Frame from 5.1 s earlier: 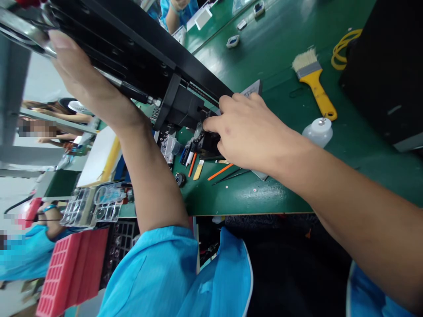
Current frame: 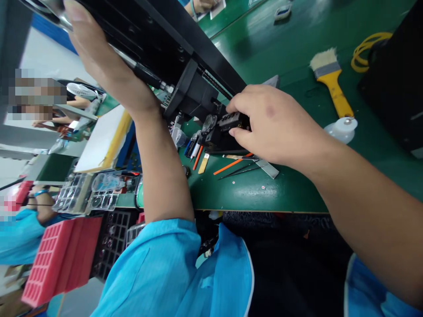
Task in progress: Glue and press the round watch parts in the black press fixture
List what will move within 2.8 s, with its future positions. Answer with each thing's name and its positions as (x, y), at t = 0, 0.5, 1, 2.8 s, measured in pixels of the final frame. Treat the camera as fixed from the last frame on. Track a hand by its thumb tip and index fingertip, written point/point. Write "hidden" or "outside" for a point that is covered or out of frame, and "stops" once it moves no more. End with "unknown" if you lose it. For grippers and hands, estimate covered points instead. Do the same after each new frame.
metal press lever: (50, 11) (53, 14) (51, 10) (60, 12)
left hand: (61, 46)/outside (67, 50)/(65, 4) (65, 47)/outside (68, 49)/outside
right hand: (237, 125)/(227, 120) (234, 127)/(230, 121) (239, 125)/(222, 121) (242, 132)/(229, 122)

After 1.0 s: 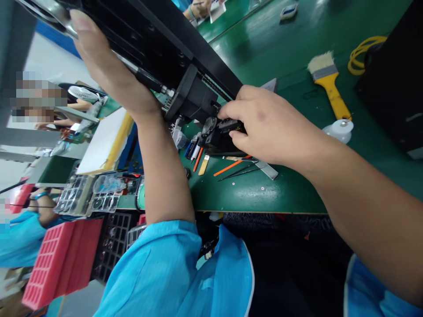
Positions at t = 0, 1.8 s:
metal press lever: (56, 18) (65, 19)

